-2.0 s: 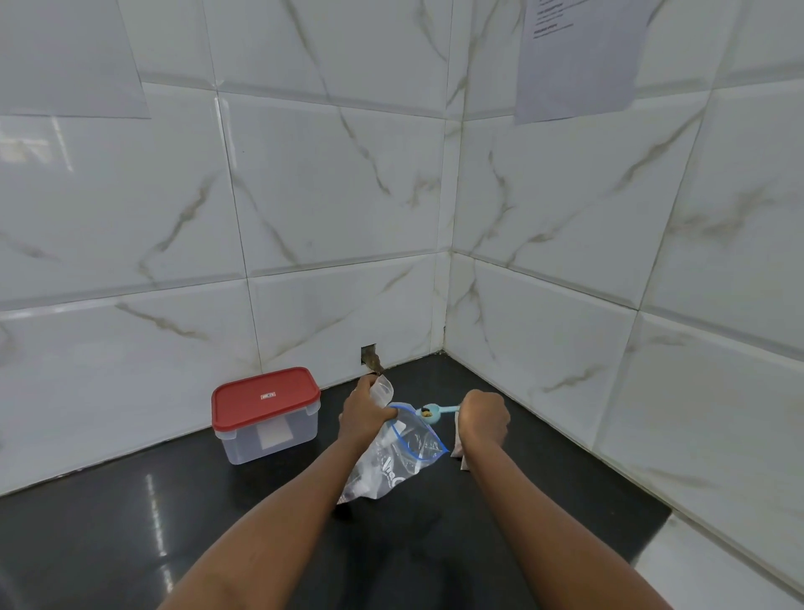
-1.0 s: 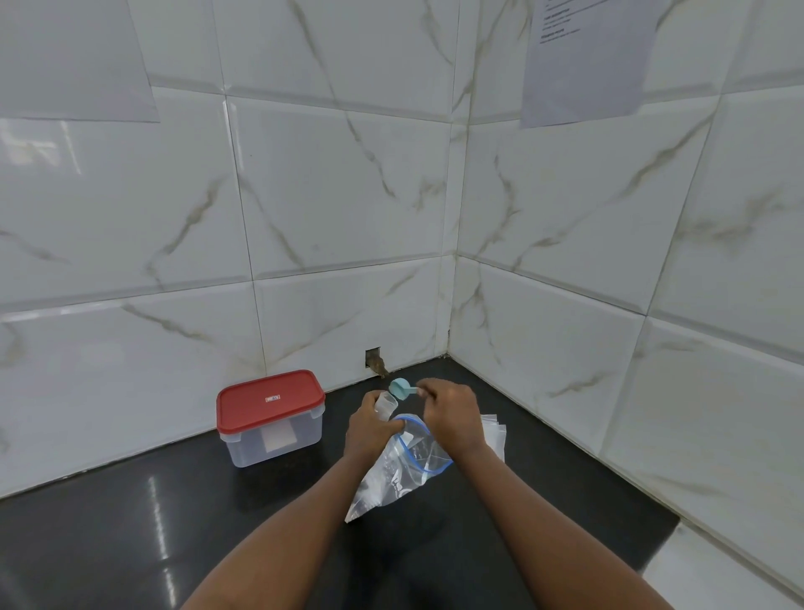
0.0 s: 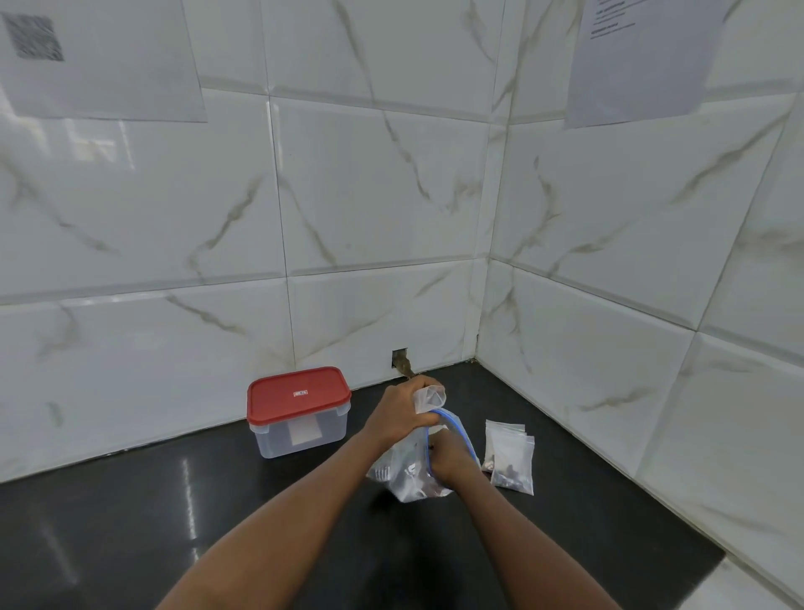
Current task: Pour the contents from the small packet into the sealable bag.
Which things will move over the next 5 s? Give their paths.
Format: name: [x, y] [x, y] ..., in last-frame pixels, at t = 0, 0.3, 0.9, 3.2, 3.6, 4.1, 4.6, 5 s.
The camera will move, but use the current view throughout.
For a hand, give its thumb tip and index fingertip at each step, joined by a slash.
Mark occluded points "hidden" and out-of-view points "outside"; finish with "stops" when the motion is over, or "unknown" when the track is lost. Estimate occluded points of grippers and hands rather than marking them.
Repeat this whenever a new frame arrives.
large clear bag with blue zipper: [417, 463] [416, 469] [412, 475] [411, 463] [414, 446] [412, 448] [418, 452] [425, 455]
small clear packet: [428, 399] [418, 421] [410, 433] [444, 393] [421, 378] [401, 391] [407, 397] [415, 395]
light blue scoop: hidden hidden hidden hidden [429, 414] [434, 433] [444, 434] [456, 397]
left hand: [438, 418]/[441, 388] [430, 439]/[430, 409] [421, 450]/[420, 414] [448, 406]/[447, 376] [426, 387]/[418, 360] [412, 401]/[397, 376] [419, 406]/[401, 382] [433, 413]/[407, 378]
right hand: [426, 451]/[424, 452] [421, 464]/[433, 456] [410, 470]/[424, 465] [436, 428]/[431, 431] [455, 416]/[449, 417] [457, 435]/[446, 431] [476, 435]/[468, 436] [495, 400]/[485, 395]

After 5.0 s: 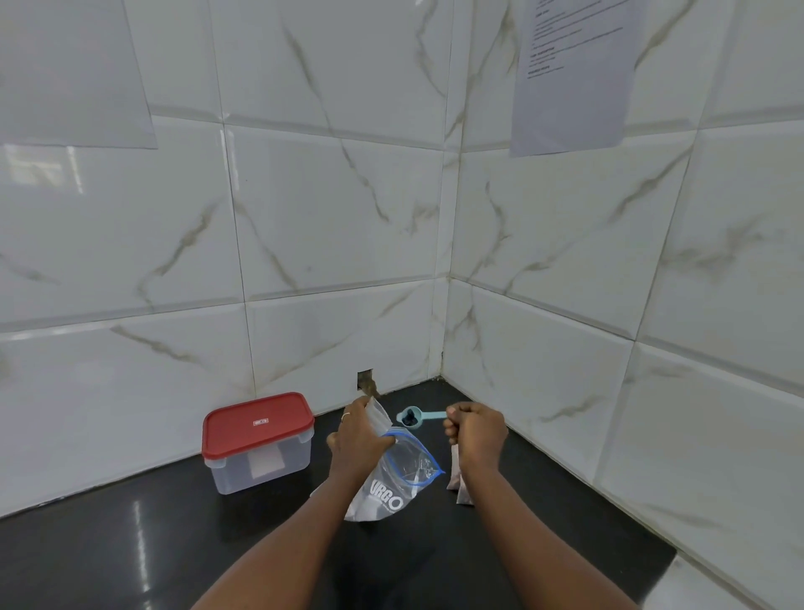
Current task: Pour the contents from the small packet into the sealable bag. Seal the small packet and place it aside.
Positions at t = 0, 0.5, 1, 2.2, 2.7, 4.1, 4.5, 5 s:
large clear bag with blue zipper: [391, 478] [385, 483] [389, 480] [372, 484] [355, 510] stops
small clear packet: [378, 416] [370, 424] [373, 422] [338, 477] [316, 447] [442, 498] [447, 499] [455, 496]
light blue scoop: [417, 416] [377, 415] [384, 409] [388, 435] [363, 505] stops
left hand: [396, 434]/[370, 400] [388, 435]/[369, 411] [391, 430]/[363, 407] [375, 501]/[349, 454] [342, 439]/[314, 427] [425, 467]/[427, 471] [442, 477]/[443, 475] [450, 472]/[448, 471]
right hand: [455, 417]/[445, 413] [393, 421]/[386, 426] [398, 424]/[395, 420] [408, 431]/[407, 428] [375, 509]/[383, 504] [464, 482]/[459, 483] [474, 480]/[466, 482] [461, 475]/[460, 473]

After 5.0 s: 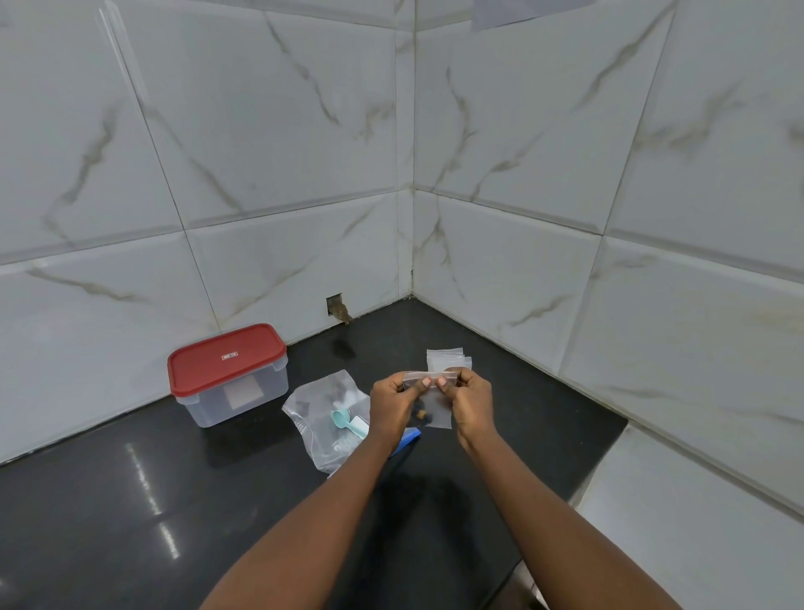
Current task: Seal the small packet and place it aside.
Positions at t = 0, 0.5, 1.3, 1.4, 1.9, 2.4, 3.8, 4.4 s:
small clear packet: [432, 400] [433, 402] [449, 414] [451, 409] [451, 400] [458, 410] [447, 396] [449, 399]
left hand: [427, 379]/[425, 379] [427, 382]/[425, 380] [430, 390]/[426, 390] [431, 388]/[426, 389] [435, 376]/[437, 375] [451, 385]/[451, 389] [420, 372]/[419, 364] [320, 396]/[325, 389]
right hand: [437, 381]/[436, 379] [436, 383]/[434, 382] [468, 393]/[465, 389] [470, 393]/[466, 390] [471, 382]/[471, 384] [467, 389]/[465, 388] [477, 381]/[469, 374] [357, 432]/[374, 422]

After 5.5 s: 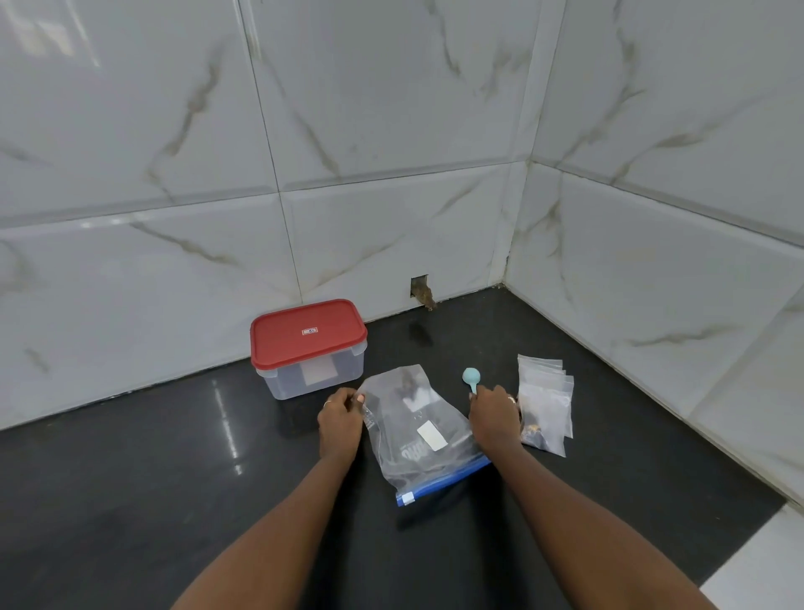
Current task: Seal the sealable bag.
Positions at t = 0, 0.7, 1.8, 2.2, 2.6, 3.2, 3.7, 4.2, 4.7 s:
large clear bag with blue zipper: [418, 434] [407, 397] [462, 385] [432, 378] [483, 357] [463, 345] [456, 340] [436, 343] [445, 365]
light blue scoop: [472, 381] [488, 410] [488, 410] [488, 410] [488, 410] [488, 410] [488, 410] [488, 410] hidden
left hand: [356, 395]/[360, 400] [352, 391]/[356, 389] [379, 354]/[381, 354] [368, 373]/[376, 385] [428, 394]/[442, 423] [432, 389]/[441, 390] [411, 392]/[412, 388] [383, 371]/[410, 378] [373, 387]/[381, 385]
right hand: [475, 389]/[481, 391] [426, 427]/[430, 384] [519, 303]/[538, 335] [489, 365]/[492, 347] [495, 324]/[490, 308] [507, 313]/[507, 304] [517, 311]/[511, 311] [462, 296]/[448, 289] [506, 308]/[500, 317]

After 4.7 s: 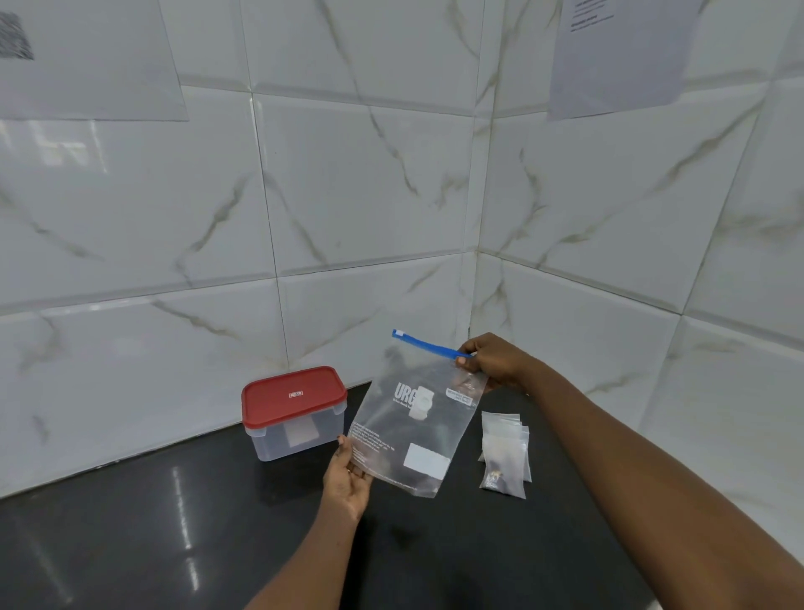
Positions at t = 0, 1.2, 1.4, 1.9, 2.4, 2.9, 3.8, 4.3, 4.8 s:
large clear bag with blue zipper: [415, 415] [427, 446] [428, 448] [428, 455] [416, 443] [402, 436] [401, 413] [413, 353] [405, 355]
left hand: [353, 439]/[359, 437] [374, 394]/[374, 384] [378, 395]/[378, 389] [380, 400]/[387, 391] [361, 385]/[367, 381] [345, 380]/[349, 376] [358, 395]/[367, 393] [375, 347]/[380, 347] [372, 351]/[378, 352]
right hand: [458, 361]/[454, 367] [472, 390]/[462, 380] [439, 388]/[427, 376] [396, 385]/[389, 386] [438, 378]/[435, 377] [455, 383]/[453, 382] [448, 389]/[441, 399] [451, 337]/[446, 341] [435, 343]/[430, 345]

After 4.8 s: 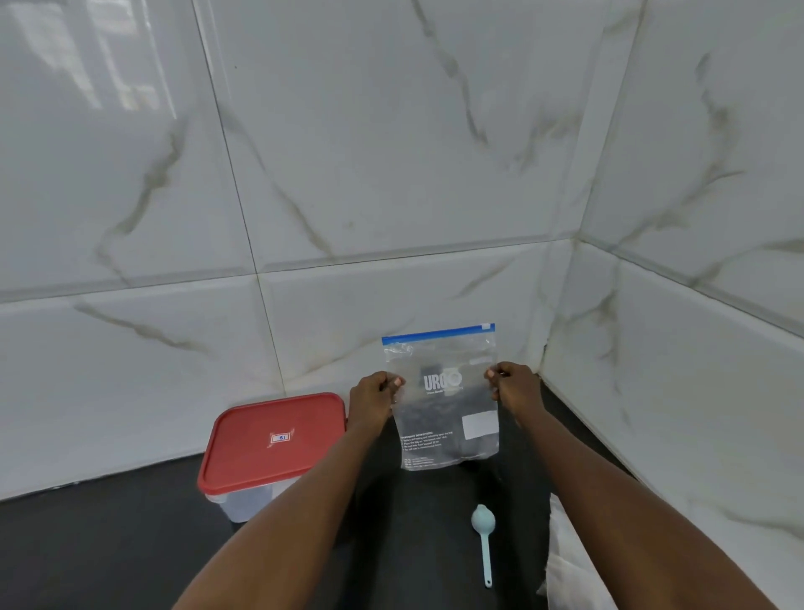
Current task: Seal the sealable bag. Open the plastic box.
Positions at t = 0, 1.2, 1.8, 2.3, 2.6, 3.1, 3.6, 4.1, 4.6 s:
red plastic lid: [275, 440] [299, 477] [354, 608] [370, 590] [377, 585] outside [397, 539] [289, 445] [291, 480]
clear plastic box: [259, 496] [301, 532] outside outside outside outside outside outside outside
left hand: [397, 381]/[405, 384] [243, 462]/[234, 461] outside/[296, 541] outside/[290, 538] outside/[298, 548] outside/[291, 560] outside/[293, 557] [239, 469]/[255, 454] [243, 483]/[232, 487]
right hand: [493, 375]/[484, 379] [371, 470]/[369, 483] [470, 595]/outside [257, 562]/[300, 505] [265, 551]/[289, 532] [256, 557]/[264, 557] [339, 434]/[327, 440] [335, 386]/[327, 383] [362, 476]/[348, 475]

